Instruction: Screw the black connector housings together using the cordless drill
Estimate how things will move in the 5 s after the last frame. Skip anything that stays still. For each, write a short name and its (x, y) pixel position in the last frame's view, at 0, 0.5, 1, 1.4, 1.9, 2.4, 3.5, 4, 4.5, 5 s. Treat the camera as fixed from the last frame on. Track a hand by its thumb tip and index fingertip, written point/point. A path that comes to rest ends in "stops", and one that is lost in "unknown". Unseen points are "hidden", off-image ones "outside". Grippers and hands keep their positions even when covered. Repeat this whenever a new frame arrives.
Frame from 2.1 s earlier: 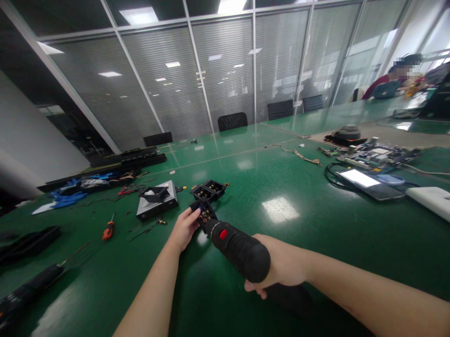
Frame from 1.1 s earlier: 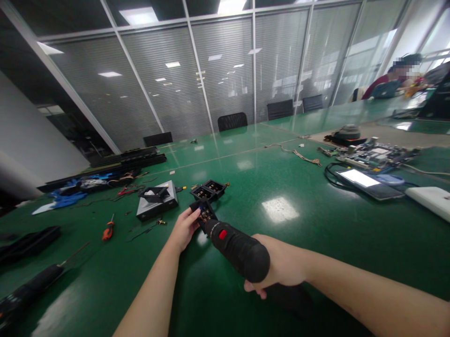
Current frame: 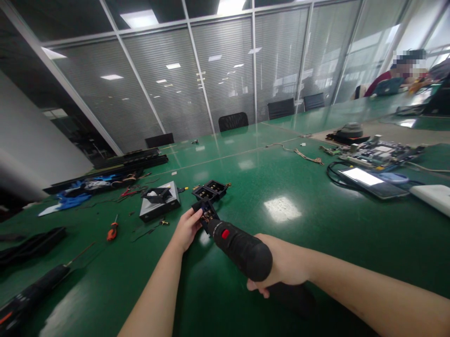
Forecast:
black cordless drill with red switch: (243, 251) (243, 251) (245, 252) (244, 253) (243, 252) (243, 239) (244, 244) stops
right hand: (249, 300)/(256, 284) (250, 300)/(255, 285) (249, 300)/(256, 283) (248, 302)/(256, 283) (248, 301)/(256, 284) (243, 288)/(244, 268) (243, 292)/(244, 269) (244, 292)/(244, 271) stops

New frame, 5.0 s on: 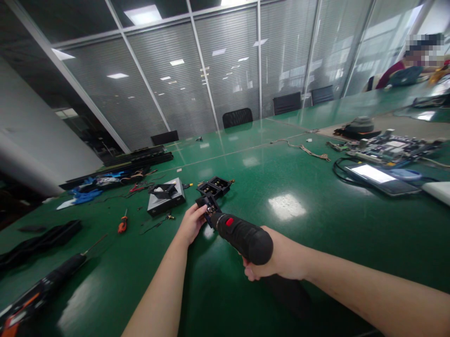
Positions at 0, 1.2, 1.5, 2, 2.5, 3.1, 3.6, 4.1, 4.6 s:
right hand: (246, 282)/(246, 266) (245, 285)/(249, 266) (244, 285)/(246, 264) (251, 288)/(230, 250) (249, 284)/(240, 254) (249, 287)/(249, 265) stops

